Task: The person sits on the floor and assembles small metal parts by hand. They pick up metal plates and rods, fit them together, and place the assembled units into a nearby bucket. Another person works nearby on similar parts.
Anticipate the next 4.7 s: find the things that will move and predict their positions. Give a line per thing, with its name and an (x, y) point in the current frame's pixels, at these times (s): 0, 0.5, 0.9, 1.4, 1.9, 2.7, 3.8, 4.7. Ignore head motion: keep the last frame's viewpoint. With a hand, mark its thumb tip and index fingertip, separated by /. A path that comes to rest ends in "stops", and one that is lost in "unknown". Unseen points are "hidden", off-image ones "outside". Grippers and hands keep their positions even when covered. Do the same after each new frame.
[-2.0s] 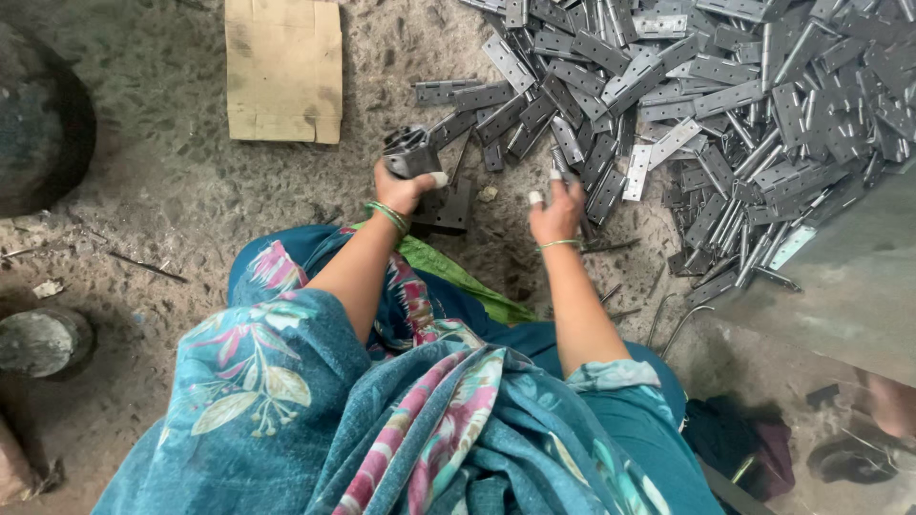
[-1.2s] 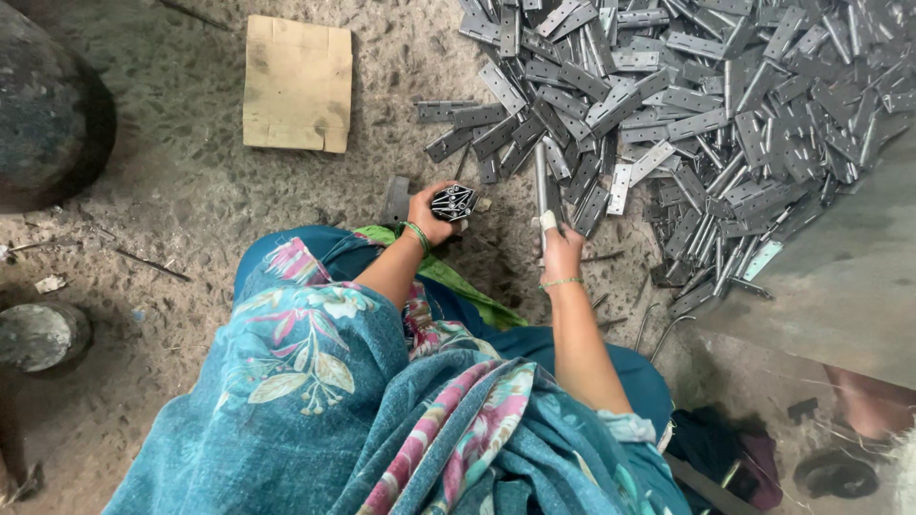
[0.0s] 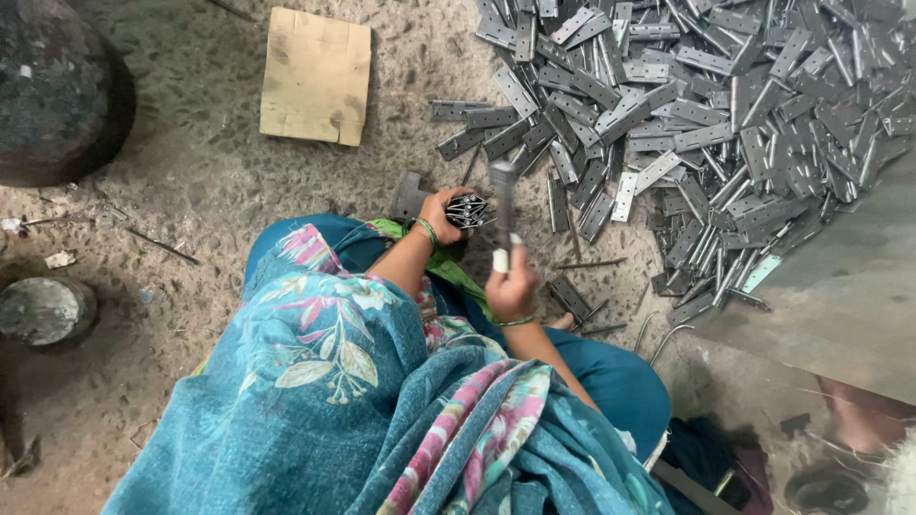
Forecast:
bundle of metal hinges: (467, 212) (456, 211) (460, 212) (426, 170) outside hidden hidden hidden
thick steel striking rod: (504, 217) (465, 221) (486, 211) (535, 205) stops
steel hinge: (557, 205) (557, 205) (557, 205) (557, 205) (557, 205) (557, 205) (558, 192) (453, 202)
left hand: (471, 227)/(472, 196) (454, 190)/(464, 192) (467, 216)/(473, 196) (450, 187)/(434, 165) outside (430, 221)/(444, 148) (411, 225)/(391, 158) (442, 223)/(433, 180)
right hand: (501, 254)/(502, 247) (474, 250)/(479, 242) (498, 247)/(499, 248) (546, 231)/(568, 209) (531, 241)/(545, 224) (524, 241)/(532, 226) (564, 207)/(565, 198) (476, 231)/(477, 221)

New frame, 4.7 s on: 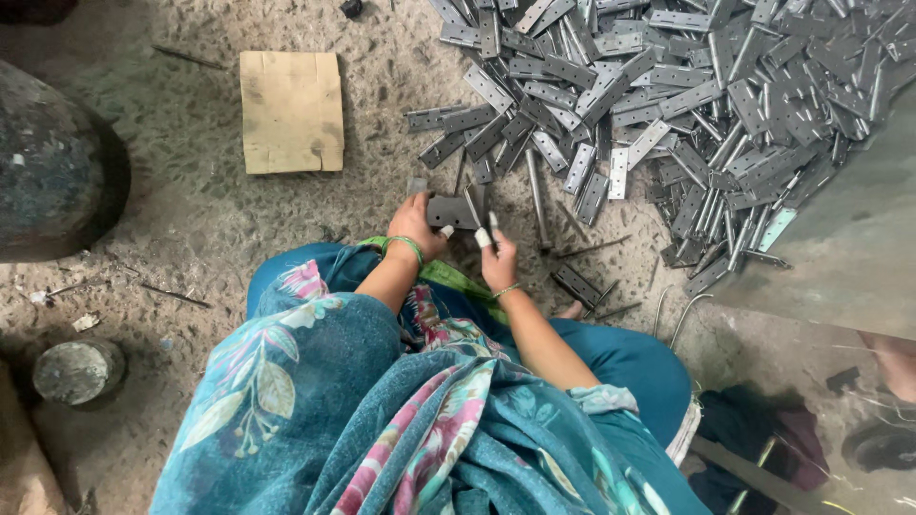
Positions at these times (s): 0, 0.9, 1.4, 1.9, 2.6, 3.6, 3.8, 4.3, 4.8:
thick steel striking rod: (538, 200) (538, 200) (538, 200) (538, 200) (526, 211) (492, 200) (476, 220) (473, 218) (545, 200)
left hand: (445, 234)/(430, 195) (456, 223)/(449, 199) (462, 225)/(457, 199) (461, 228)/(446, 196) (446, 233)/(452, 223) (442, 228)/(446, 225) (440, 228)/(442, 225) (433, 227)/(431, 206) (450, 219)/(397, 205)
right hand: (484, 236)/(484, 226) (472, 236)/(462, 235) (477, 237)/(465, 243) (490, 226)/(484, 230) (511, 229)/(516, 232) (489, 245)/(495, 240) (485, 251)/(492, 242) (482, 251)/(492, 245) (539, 240)/(534, 245)

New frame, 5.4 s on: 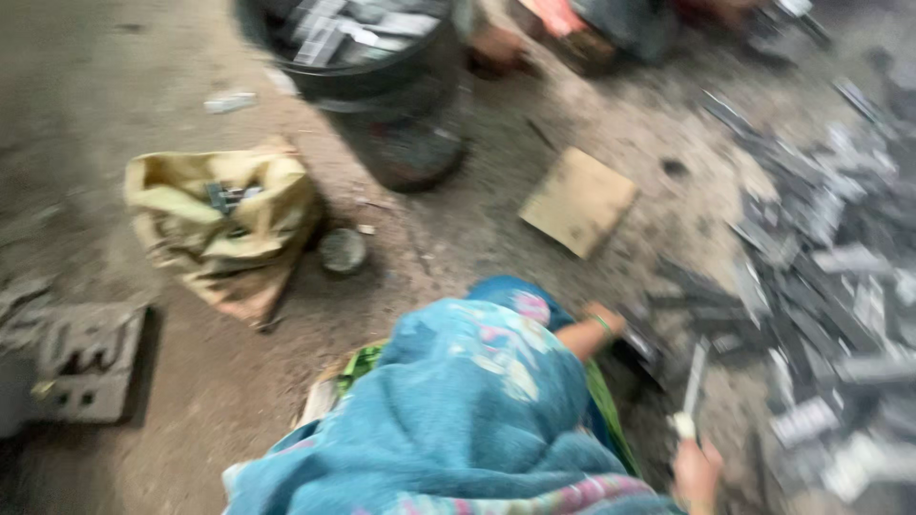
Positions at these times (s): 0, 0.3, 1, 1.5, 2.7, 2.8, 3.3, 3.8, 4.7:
thick steel striking rod: (693, 393) (653, 346) (646, 394) (643, 386) (674, 369) (714, 368) (753, 403) (733, 413) (719, 441)
steel hinge: (640, 343) (601, 299) (620, 348) (627, 338) (662, 356) (671, 353) (671, 360) (667, 353) (660, 340)
left hand: (569, 298)/(539, 275) (575, 295)/(553, 274) (613, 347)/(598, 340) (616, 342)/(597, 341) (643, 348)/(659, 344) (644, 348)/(661, 345) (644, 351)/(659, 348) (640, 351)/(658, 347) (647, 339)/(640, 325)
right hand: (695, 422)/(693, 416) (649, 374)/(654, 368) (647, 419)/(653, 425) (643, 420)/(647, 425) (676, 399)/(671, 396) (695, 415)/(686, 408) (710, 433)/(705, 422) (702, 424)/(704, 414) (784, 467)/(821, 475)

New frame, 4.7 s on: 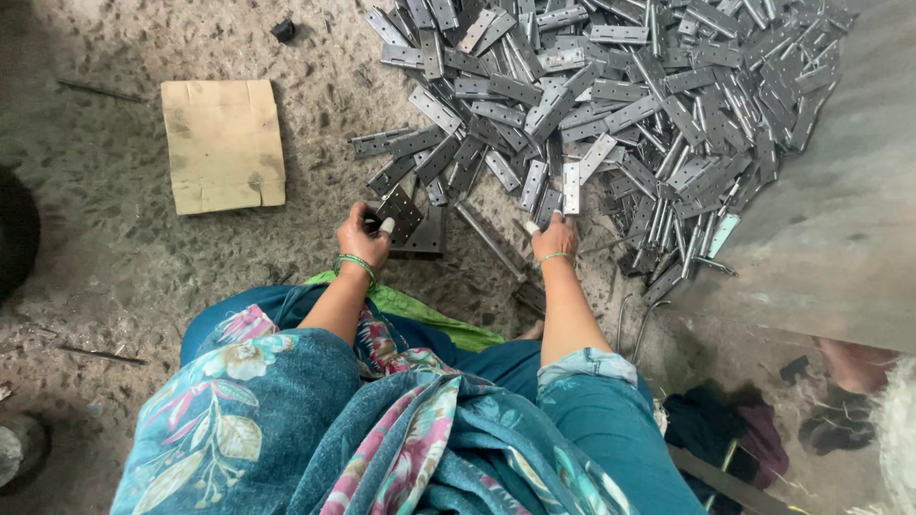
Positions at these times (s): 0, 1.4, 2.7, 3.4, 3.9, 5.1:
steel hinge: (396, 215) (297, 210) (401, 223) (405, 211) (390, 204) (378, 202)
steel hinge: (547, 210) (534, 204) (429, 238) (423, 206) hidden hidden
steel hinge: hidden hidden hidden hidden (459, 159) (462, 214)
left hand: (386, 222)/(372, 215) (291, 198)/(286, 181) (424, 233)/(420, 218) (400, 204)/(404, 198) (402, 211)/(392, 197) (383, 199)/(379, 195)
right hand: (533, 228)/(552, 214) (535, 209)/(534, 194) (434, 251)/(434, 242) (442, 211)/(435, 206) (438, 178)/(467, 165) (462, 236)/(462, 229)

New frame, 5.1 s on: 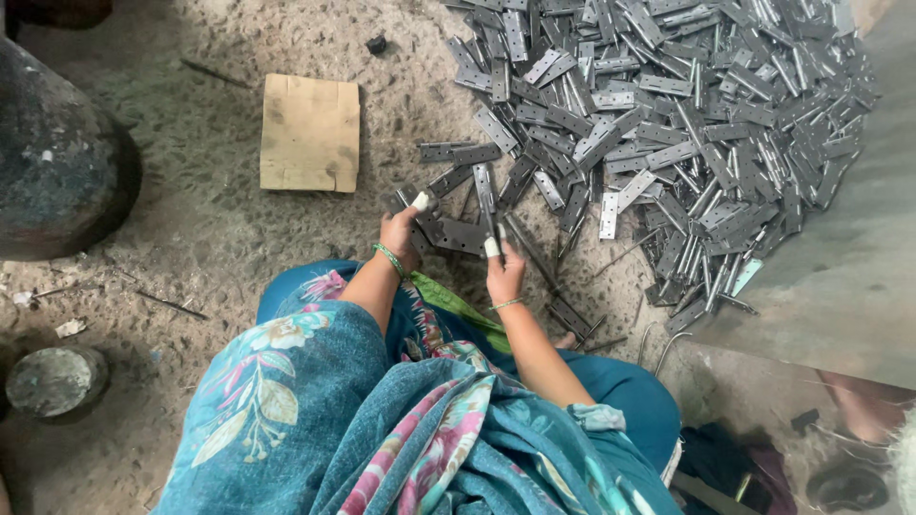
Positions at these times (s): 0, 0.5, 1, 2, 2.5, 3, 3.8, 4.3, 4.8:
steel hinge: (411, 209) (405, 212) (408, 218) (411, 216) (412, 210) (429, 214) (431, 216) (425, 204) (410, 190)
steel hinge: (491, 229) (480, 240) (485, 249) (489, 239) (473, 234) (474, 238) (473, 237) (474, 221) (434, 220)
left hand: (416, 206)/(413, 202) (423, 210)/(417, 207) (432, 221)/(418, 222) (434, 221)/(420, 216) (437, 224)/(424, 219) (448, 236)/(431, 210) (449, 238)/(440, 223) (440, 219)/(433, 202) (431, 203)/(429, 191)
right hand: (489, 251)/(490, 243) (478, 255)/(481, 251) (497, 257)/(498, 247) (495, 253)/(490, 261) (486, 259)/(484, 255) (471, 258)/(471, 250) (487, 252)/(482, 249) (484, 237)/(481, 230) (478, 180)/(484, 152)

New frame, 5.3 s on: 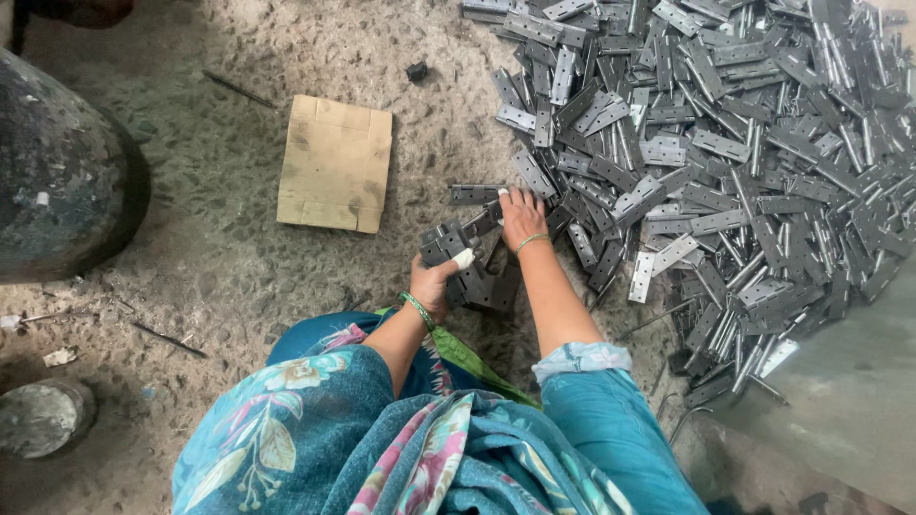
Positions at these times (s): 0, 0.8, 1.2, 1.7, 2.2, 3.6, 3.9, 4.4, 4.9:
steel hinge: (444, 246) (426, 265) (422, 270) (430, 259) (432, 267) (447, 280) (448, 282) (452, 286) (453, 288)
steel hinge: (467, 275) (446, 292) (440, 295) (446, 288) (447, 296) (464, 309) (464, 308) hidden hidden
steel hinge: (485, 220) (542, 287) (503, 293) (512, 289) (521, 294) (495, 308) (491, 304) (493, 304) (483, 313)
left hand: (461, 258)/(454, 246) (442, 273)/(431, 259) (435, 276)/(437, 264) (442, 274)/(443, 260) (445, 279)/(443, 263) (462, 306)/(449, 270) (466, 310)/(456, 273) (469, 316)/(457, 271) (477, 321)/(471, 275)
right hand: (508, 214)/(504, 195) (549, 299)/(537, 294) (496, 308)/(502, 292) (511, 304)/(514, 303) (523, 291)/(511, 307) (501, 329)/(502, 318) (503, 316)/(492, 316) (510, 319)/(509, 304) (507, 322)/(507, 318)

